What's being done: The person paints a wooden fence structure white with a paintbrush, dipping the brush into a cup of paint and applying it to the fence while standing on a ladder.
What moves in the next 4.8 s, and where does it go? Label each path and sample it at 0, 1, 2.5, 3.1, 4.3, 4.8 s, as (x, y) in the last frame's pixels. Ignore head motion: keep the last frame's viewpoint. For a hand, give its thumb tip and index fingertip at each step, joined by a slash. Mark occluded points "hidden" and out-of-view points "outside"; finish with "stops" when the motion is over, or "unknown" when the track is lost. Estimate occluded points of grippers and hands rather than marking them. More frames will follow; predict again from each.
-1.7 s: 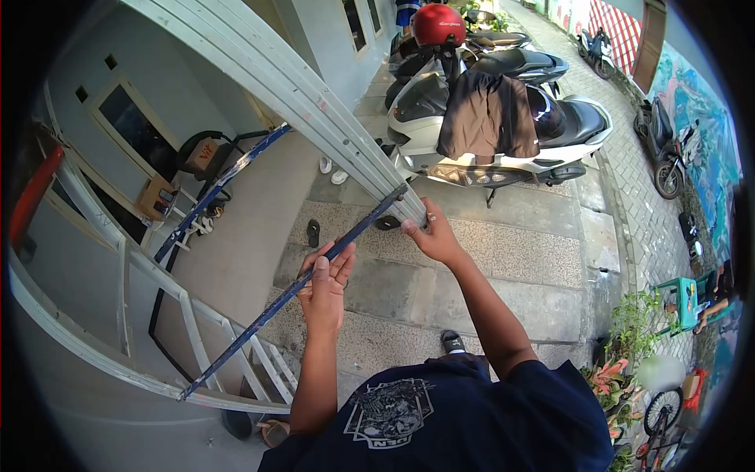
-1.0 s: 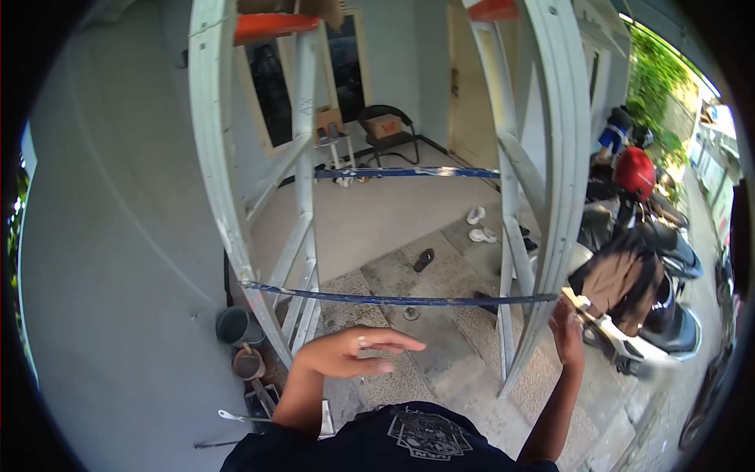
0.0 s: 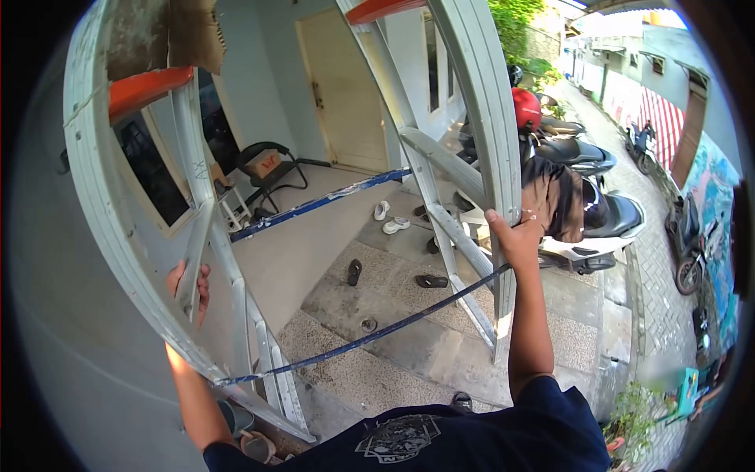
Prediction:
aluminium stepladder: (324, 236) (638, 376) hidden hidden hidden hidden
left hand: (179, 260)/(196, 265) (352, 181)/(401, 210) (696, 227)/(696, 268) unknown

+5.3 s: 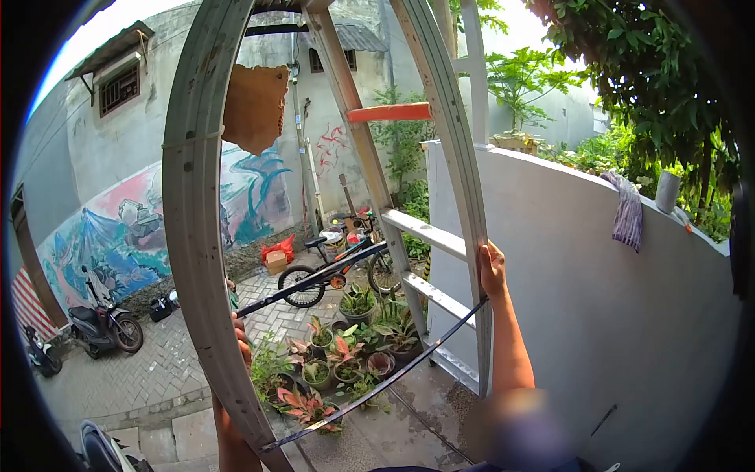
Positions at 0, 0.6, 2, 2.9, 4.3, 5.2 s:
aluminium stepladder: (330, 236) (309, 364) hidden hidden outside (408, 432)
left hand: (213, 331)/(231, 313) (162, 359)/(196, 344) (66, 378)/(89, 392) unknown
right hand: (482, 246)/(473, 250) (511, 299)/(505, 290) unknown

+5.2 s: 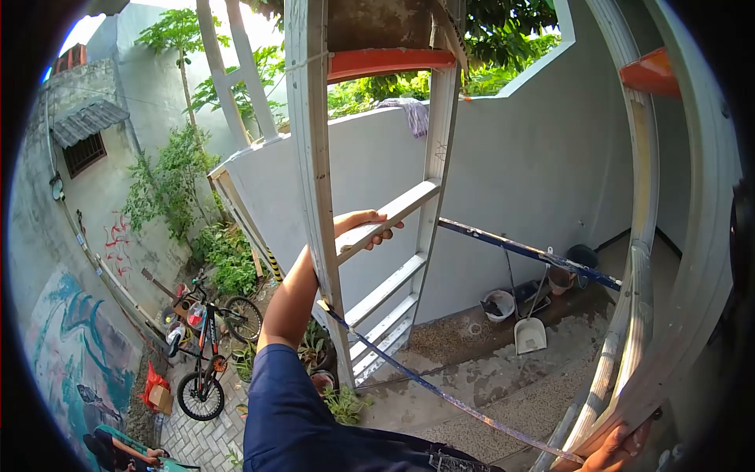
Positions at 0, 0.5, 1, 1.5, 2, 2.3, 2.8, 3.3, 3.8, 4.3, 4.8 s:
aluminium stepladder: (484, 248) (475, 299) (443, 343) (385, 317) (375, 317) (359, 344) (375, 368) (343, 369) (323, 347) (460, 292) (431, 368)
left hand: (385, 214)/(400, 226) (329, 231)/(339, 230) (329, 310)/(328, 301) (302, 281)/(307, 273) (292, 289)/(302, 282) (287, 287)/(299, 284) (288, 288)/(303, 287) (287, 279)/(301, 277) (283, 277)/(297, 275) (310, 288)/(313, 282) (316, 363)/(318, 359)
right hand: (627, 419)/(622, 418) (629, 425)/(642, 397) (637, 389)/(645, 374) (516, 439)/(533, 400) (500, 454)/(506, 430) outside outside outside outside/(350, 469) outside outside

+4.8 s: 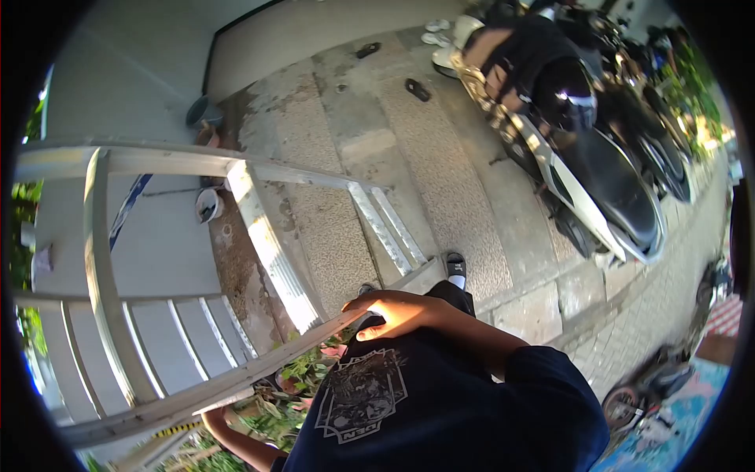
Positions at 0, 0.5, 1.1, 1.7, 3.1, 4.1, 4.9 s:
aluminium stepladder: (165, 283) (208, 337) outside (282, 369) (290, 435) (235, 456) (254, 452)
left hand: (210, 389)/(211, 387) (353, 300)/(329, 310) (364, 332)/(333, 345) (373, 384)/(367, 390) (374, 405)/(370, 407) (397, 216)/(414, 223) (224, 291)/(237, 289)
right hand: (361, 340)/(346, 315) (422, 228)/(416, 223) (250, 169)/(239, 148) (238, 223)/(238, 239) (283, 263)/(282, 269) (376, 102)/(384, 105) (251, 129)/(259, 128)

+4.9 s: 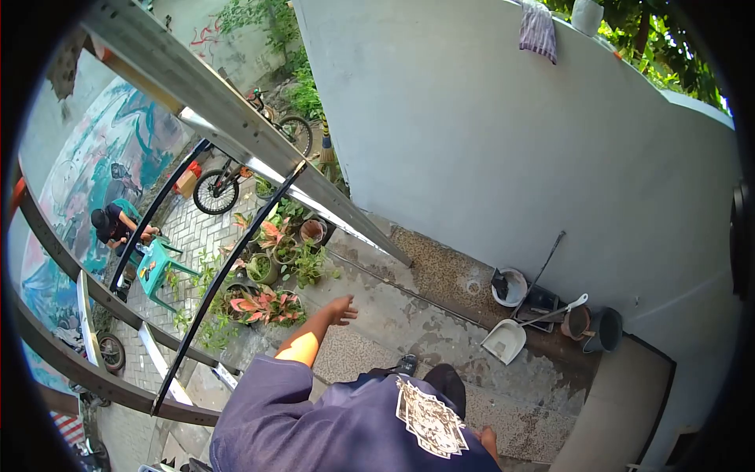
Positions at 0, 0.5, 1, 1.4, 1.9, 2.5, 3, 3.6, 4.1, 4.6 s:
aluminium stepladder: (165, 236) (165, 236) (165, 236) (221, 245) (240, 241) (198, 182) stops
paintbrush with orange-tipped handle: (613, 51) (613, 51) (613, 51) (613, 51) (613, 51) (613, 51) (613, 51) (629, 70) hidden (709, 144)
left hand: (352, 294)/(353, 301) (344, 215)/(357, 225) (347, 209)/(348, 217) (355, 203)/(353, 208) (353, 202)/(353, 207) (350, 207)/(360, 218) (428, 191)/(420, 194) (356, 143)/(345, 145) (461, 68)/(438, 50) (621, 38)/outside
right hand: (484, 424)/(482, 427) (509, 307)/(506, 313) (489, 247)/(489, 253) (481, 247)/(480, 252) (492, 273)/(493, 278) (504, 262)/(503, 267) (637, 106)/(641, 91) (630, 63)/(634, 54) unknown

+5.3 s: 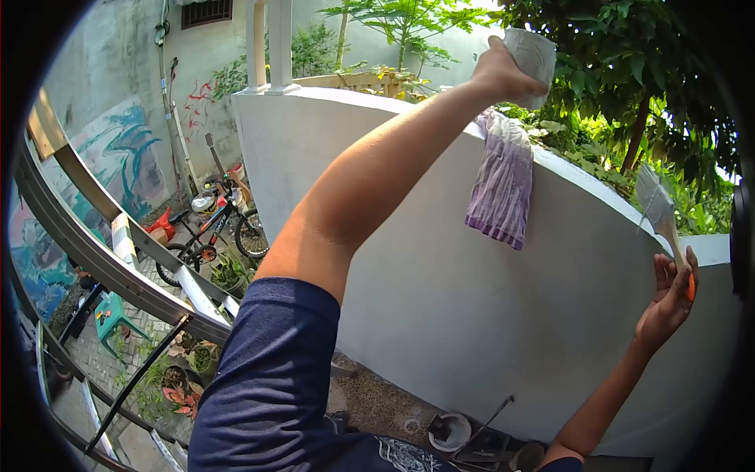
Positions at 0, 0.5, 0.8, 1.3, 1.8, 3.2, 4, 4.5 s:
paintbrush with orange-tipped handle: (665, 224) (464, 89) (393, 73) (403, 55) (450, 68) (463, 83) (389, 74) (375, 100)
paint-covered cup: (527, 66) (346, 51) (324, 64) (329, 70) (347, 71) stops
left hand: (543, 94)/(496, 49) (359, 63)/(326, 43) (335, 73)/(309, 57) (339, 79)/(316, 62) (354, 81)/(335, 62) (360, 84)/(342, 63) stops
right hand: (685, 270)/(684, 248) (489, 96)/(486, 86) (415, 57)/(412, 61) (414, 48)/(415, 47) (484, 58)/(480, 68) (482, 44)/(488, 63) (385, 91)/(384, 82) (363, 117)/(369, 96)

